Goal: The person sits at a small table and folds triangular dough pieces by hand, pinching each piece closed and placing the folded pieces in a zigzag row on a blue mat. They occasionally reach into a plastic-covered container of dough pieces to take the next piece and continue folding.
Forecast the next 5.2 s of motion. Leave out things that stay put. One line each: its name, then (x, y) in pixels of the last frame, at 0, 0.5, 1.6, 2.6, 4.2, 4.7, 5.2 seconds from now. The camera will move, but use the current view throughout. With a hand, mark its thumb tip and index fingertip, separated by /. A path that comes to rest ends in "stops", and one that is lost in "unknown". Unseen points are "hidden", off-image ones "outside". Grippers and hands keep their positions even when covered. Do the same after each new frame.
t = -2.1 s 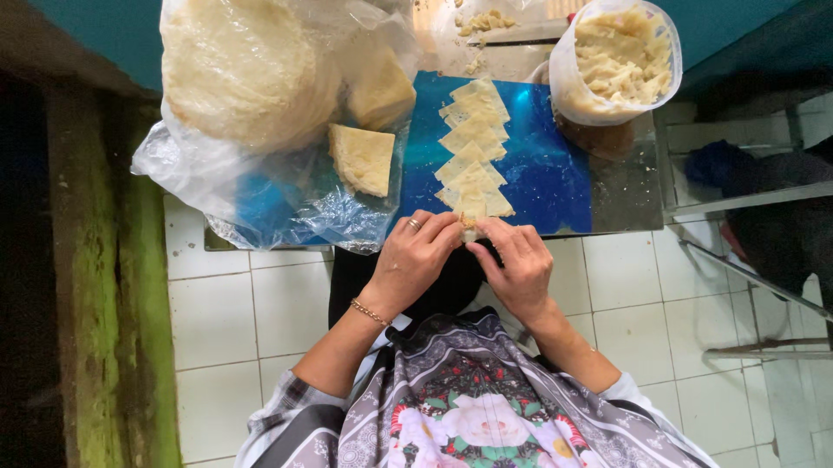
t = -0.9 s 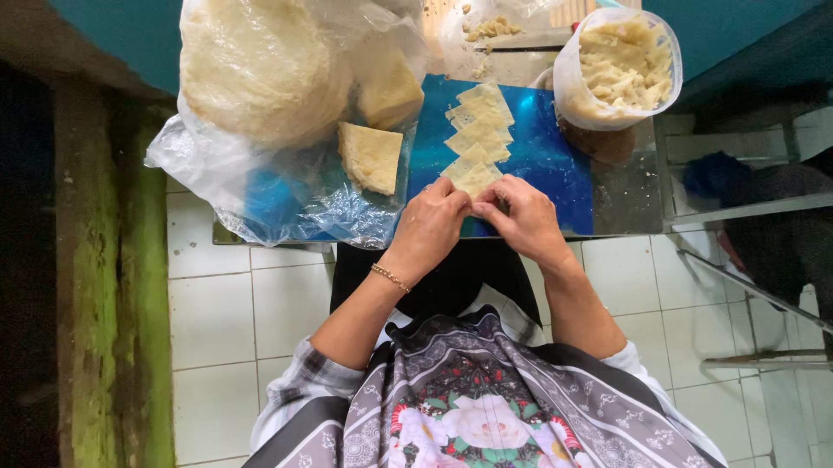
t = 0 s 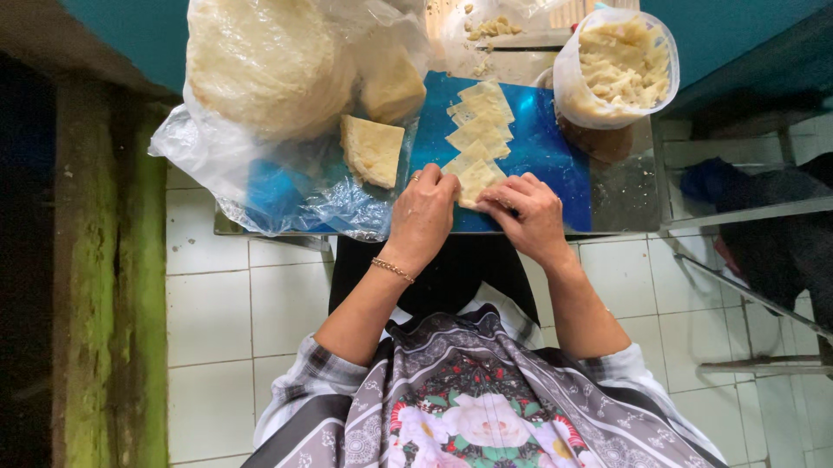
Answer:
triangular dough wrapper: (470, 200) (471, 210) (480, 221) (489, 210) hidden hidden hidden
left hand: (452, 193)/(452, 192) (454, 192)/(451, 190) (468, 232)/(469, 228) (480, 228)/(474, 203) unknown
right hand: (481, 204)/(484, 198) (484, 219)/(488, 213) (491, 229)/(495, 221) (565, 151)/(573, 134) outside outside outside

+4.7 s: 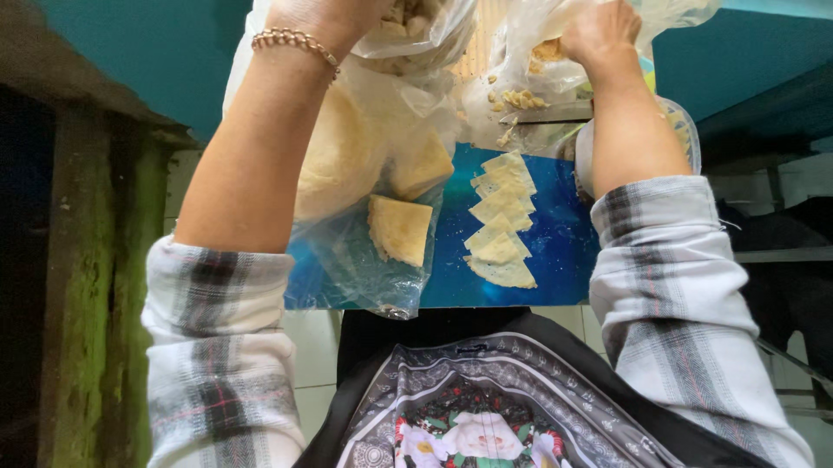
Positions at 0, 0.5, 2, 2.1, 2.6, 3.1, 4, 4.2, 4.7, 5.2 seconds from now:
white plastic spoon: hidden hidden (538, 275) (540, 272) (577, 205) hidden hidden hidden hidden hidden
right hand: (574, 24)/(580, 11) (595, 40)/(593, 37) (557, 281)/(555, 271) (557, 278)/(556, 270) (606, 218)/(592, 225) (562, 39)/(570, 14) (536, 293)/(547, 280) (524, 301)/(541, 281) (516, 289)/(516, 271) (528, 310)/(519, 294)

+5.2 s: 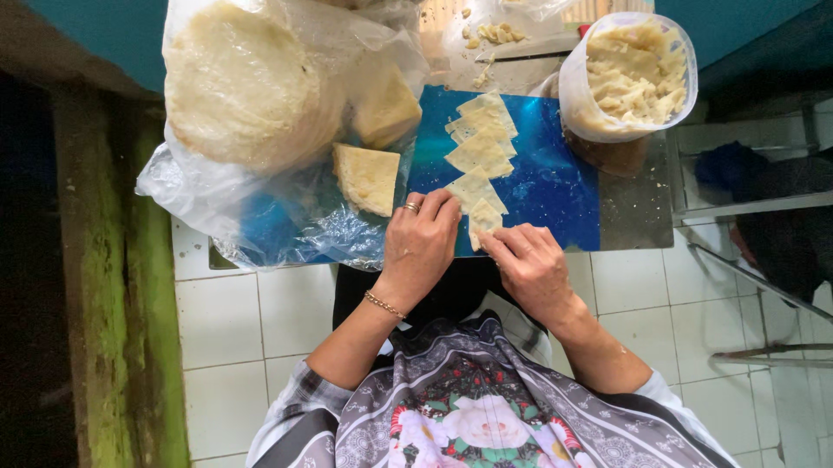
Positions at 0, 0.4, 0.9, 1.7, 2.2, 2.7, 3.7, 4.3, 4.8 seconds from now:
triangular dough wrapper: (483, 225) (482, 228) (485, 235) (488, 238) (488, 239) (489, 232) (494, 240) (474, 224) hidden
left hand: (456, 219)/(455, 206) (478, 256)/(479, 247) (480, 251)/(480, 244) (484, 251)/(481, 248) (479, 249)/(479, 246) (482, 236)/(482, 231) (478, 256)/(475, 250) (457, 231)/(443, 233) outside
right hand: (495, 252)/(483, 235) (490, 245)/(495, 240) (494, 249)/(496, 243) (496, 246)/(499, 241) (497, 247)/(501, 240) (496, 240)/(501, 230) (559, 184)/(563, 174) outside outside

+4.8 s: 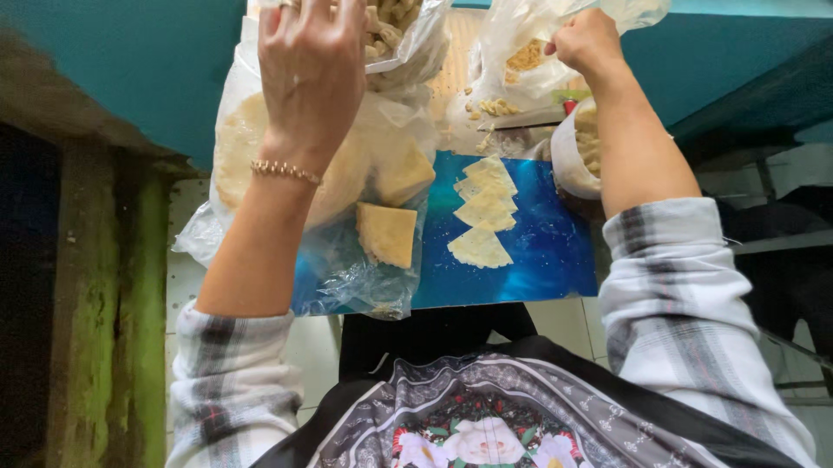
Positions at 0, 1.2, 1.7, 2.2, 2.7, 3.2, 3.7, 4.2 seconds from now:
triangular dough wrapper: (480, 248) (480, 248) (480, 248) (480, 248) (484, 249) (494, 275) (493, 272) (487, 261)
white plastic spoon: hidden (534, 270) (602, 162) hidden hidden hidden hidden hidden
left hand: (362, 16)/(359, 8) (482, 277)/(497, 260) (477, 273)/(485, 249) (470, 277)/(478, 245) (468, 256)/(464, 254) (486, 287)/(483, 284) (484, 304)/(493, 290) (487, 277)/(487, 276)
right hand: (551, 43)/(551, 45) (543, 268)/(542, 262) (623, 164)/(612, 171) (564, 54)/(571, 55) (507, 268)/(517, 263) (525, 286)/(527, 280) (506, 301)/(516, 276) (498, 278)/(505, 273)

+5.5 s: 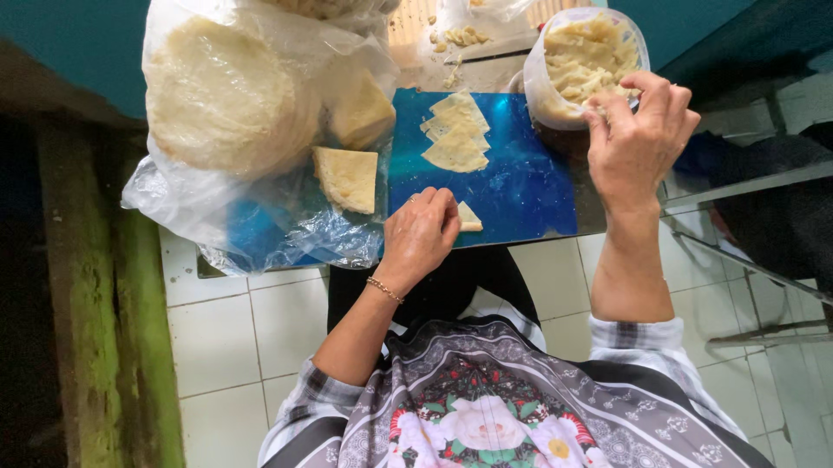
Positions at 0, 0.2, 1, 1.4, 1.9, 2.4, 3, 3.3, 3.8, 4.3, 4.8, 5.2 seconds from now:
triangular dough wrapper: (467, 220) (467, 221) (468, 219) (465, 213) (448, 200) hidden hidden hidden hidden hidden hidden hidden
left hand: (454, 217)/(448, 214) (454, 217)/(448, 214) (454, 215)/(447, 212) (456, 223)/(454, 219) (437, 202)/(431, 193) (302, 215)/(297, 204) (415, 233)/(416, 213) (453, 200)/(449, 170) (450, 195)/(444, 160) (443, 194)/(434, 160) stops
right hand: (589, 126)/(595, 103) (585, 128)/(585, 105) (490, 217)/(479, 201) (477, 218)/(472, 207) (449, 206)/(443, 179) unknown

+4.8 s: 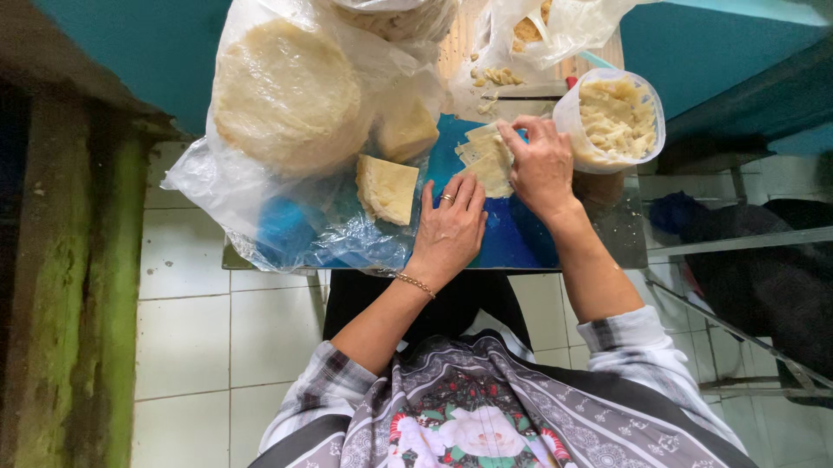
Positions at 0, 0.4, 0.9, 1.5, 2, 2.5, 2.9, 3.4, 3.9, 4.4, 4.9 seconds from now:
white plastic spoon: (540, 26) (540, 26) (540, 26) hidden hidden (588, 62) (522, 189) (528, 181) (549, 154) hidden hidden
left hand: (483, 216)/(479, 184) (485, 215)/(480, 183) (485, 217)/(481, 184) (481, 210)/(481, 175) (482, 208)/(482, 181) (480, 209)/(478, 183) (481, 205)/(485, 181) (489, 202)/(504, 182) (472, 198)/(476, 176) (469, 191)/(464, 179) (473, 191)/(463, 183)
right hand: (515, 152)/(496, 127) (520, 166)/(507, 140) (601, 167)/(605, 135) (529, 30)/(543, 17) (560, 7)/(556, 8) (615, 69)/(602, 78) (549, 195)/(544, 196) (555, 196)/(553, 186) (581, 165)/(568, 174) (554, 2)/(564, 2) (514, 176)/(522, 173)

